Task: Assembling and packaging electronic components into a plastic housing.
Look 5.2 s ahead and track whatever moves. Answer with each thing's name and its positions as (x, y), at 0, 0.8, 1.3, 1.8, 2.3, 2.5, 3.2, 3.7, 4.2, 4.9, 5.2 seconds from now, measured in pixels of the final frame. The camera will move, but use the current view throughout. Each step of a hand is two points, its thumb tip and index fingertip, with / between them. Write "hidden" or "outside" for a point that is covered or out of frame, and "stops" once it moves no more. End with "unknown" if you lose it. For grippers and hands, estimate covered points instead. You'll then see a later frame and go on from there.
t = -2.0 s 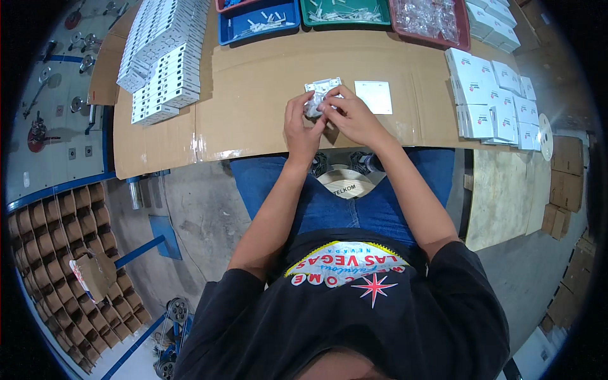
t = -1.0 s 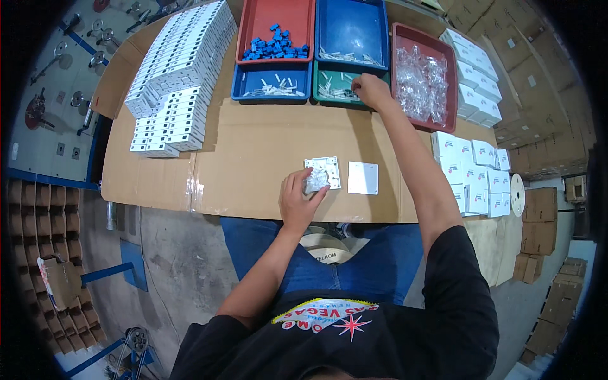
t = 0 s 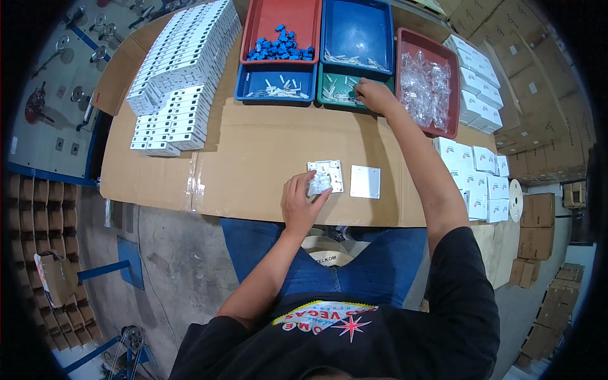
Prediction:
thin clear splice sleeve: hidden (347, 158) (329, 181) hidden hidden hidden hidden hidden hidden hidden hidden
thin white splice sleeve: hidden hidden hidden hidden hidden hidden hidden hidden (278, 82) (339, 167) (327, 176)
right hand: (360, 96)/(360, 95) (349, 159)/(347, 155) (329, 185)/(330, 180) (325, 180)/(321, 177) (334, 163)/(331, 160) (328, 130)/(326, 127) (283, 87)/(283, 85) (274, 87)/(273, 87) (276, 85)/(277, 81) (341, 170)/(339, 164) (327, 178)/(333, 172)

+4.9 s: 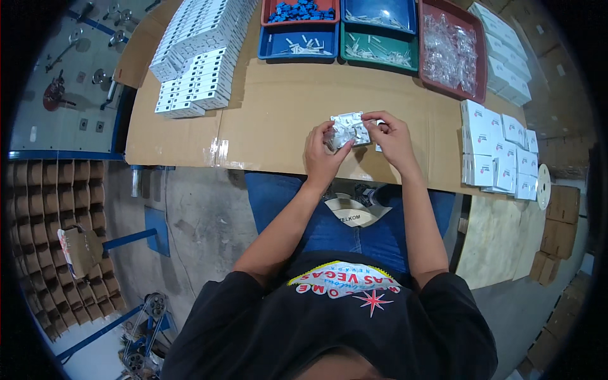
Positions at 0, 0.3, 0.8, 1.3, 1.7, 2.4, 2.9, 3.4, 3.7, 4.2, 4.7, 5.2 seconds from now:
small clear plastic parts bag: (339, 136) (338, 136) (332, 137) (327, 139) (326, 141) (352, 151) stops
thin white splice sleeve: (364, 122) (351, 131) hidden hidden hidden hidden hidden hidden hidden hidden hidden hidden
left hand: (352, 142)/(333, 124) (349, 144)/(331, 124) (342, 143)/(328, 123) (338, 141)/(326, 122) (338, 142)/(325, 123) (344, 141)/(347, 139) (342, 143)/(346, 141) (341, 143)/(343, 142) (340, 143)/(344, 142) (342, 143)/(344, 142) (342, 143)/(344, 142) (340, 141)/(341, 136)
right hand: (365, 124)/(363, 119) (352, 132)/(357, 126) (344, 130)/(350, 124) (337, 138)/(342, 133) (338, 141)/(338, 137) (363, 143)/(361, 136) (362, 146)/(360, 144) stops

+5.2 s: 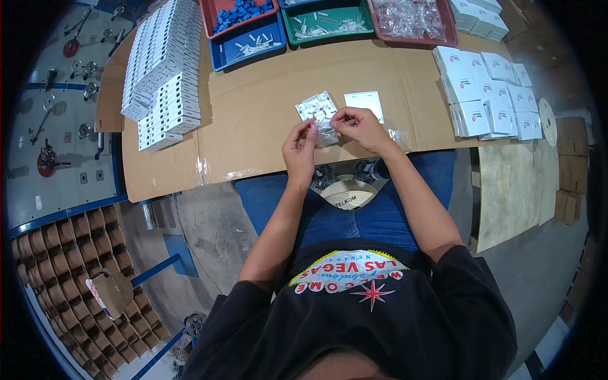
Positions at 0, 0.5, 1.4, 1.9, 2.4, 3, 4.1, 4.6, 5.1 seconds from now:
small clear plastic parts bag: (325, 133) (329, 125) (335, 126) (336, 129) (331, 135) (332, 136) (328, 138) (328, 134) (319, 114)
left hand: (312, 127)/(312, 121) (459, 355)/(448, 367) outside (329, 125)/(321, 115) (327, 130)/(327, 126) (326, 130)/(329, 129) (317, 131)/(322, 127) (326, 136)/(318, 120) (313, 118)/(311, 107)
right hand: (332, 126)/(331, 125) (337, 118)/(337, 118) (340, 115)/(340, 117) (337, 119)/(337, 118) (333, 124)/(332, 123) (334, 127)/(334, 126) (337, 126)/(337, 127) (336, 124)/(335, 125) (327, 110)/(317, 103)

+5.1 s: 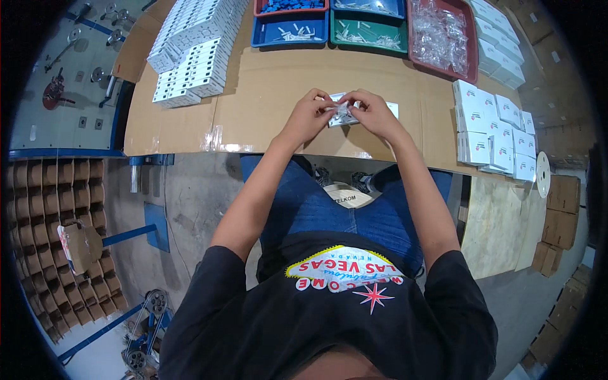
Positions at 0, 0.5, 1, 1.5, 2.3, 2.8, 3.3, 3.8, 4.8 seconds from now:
left hand: (335, 113)/(336, 103) (334, 115)/(335, 109) (330, 116)/(331, 112) (329, 128)/(330, 115) (338, 136)/(329, 117) (344, 137)/(317, 98) (345, 136)/(326, 106) stops
right hand: (351, 110)/(344, 101) (353, 112)/(351, 109) (351, 121)/(350, 115) (353, 127)/(350, 119) (357, 129)/(356, 122) (360, 103)/(358, 97) (321, 3)/(322, 0) outside (360, 62)/(357, 54)

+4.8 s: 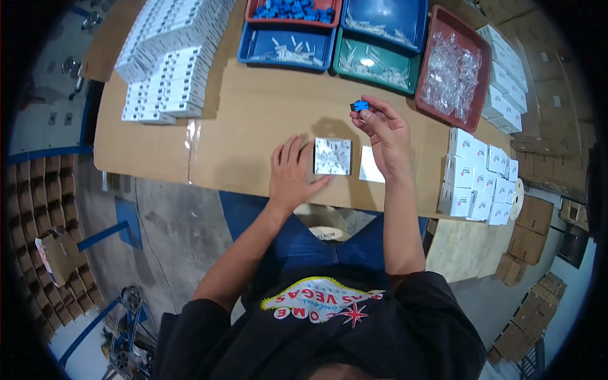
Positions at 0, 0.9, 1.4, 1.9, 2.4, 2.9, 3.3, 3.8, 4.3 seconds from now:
small blue fiber adapter: (360, 105) (322, 146) (326, 141) (335, 137) (352, 130) (326, 142) stops
right hand: (364, 112)/(362, 98) (333, 145)/(334, 136) (331, 146)/(331, 134) (336, 146)/(338, 128) (348, 141)/(354, 125) (330, 150)/(329, 135) stops

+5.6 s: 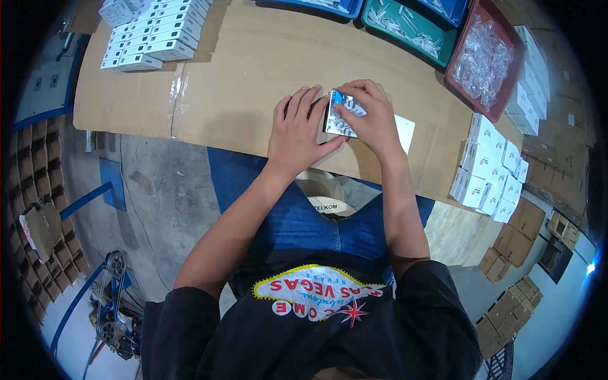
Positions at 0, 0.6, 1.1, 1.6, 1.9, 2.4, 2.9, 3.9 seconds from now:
small clear plastic parts bag: (341, 120) (341, 120) (341, 120) (341, 120) (341, 120) (341, 120) (354, 122) (349, 124)
white square housing lid: (405, 133) (405, 133) (405, 133) (405, 133) (405, 133) (405, 133) (392, 134) (416, 144)
right hand: (340, 108)/(342, 92) (339, 109)/(341, 94) (340, 108)/(341, 94) (339, 108)/(341, 94) (338, 105)/(340, 92) (410, 125)/(414, 124) (400, 127)/(402, 128) (431, 130)/(418, 119)

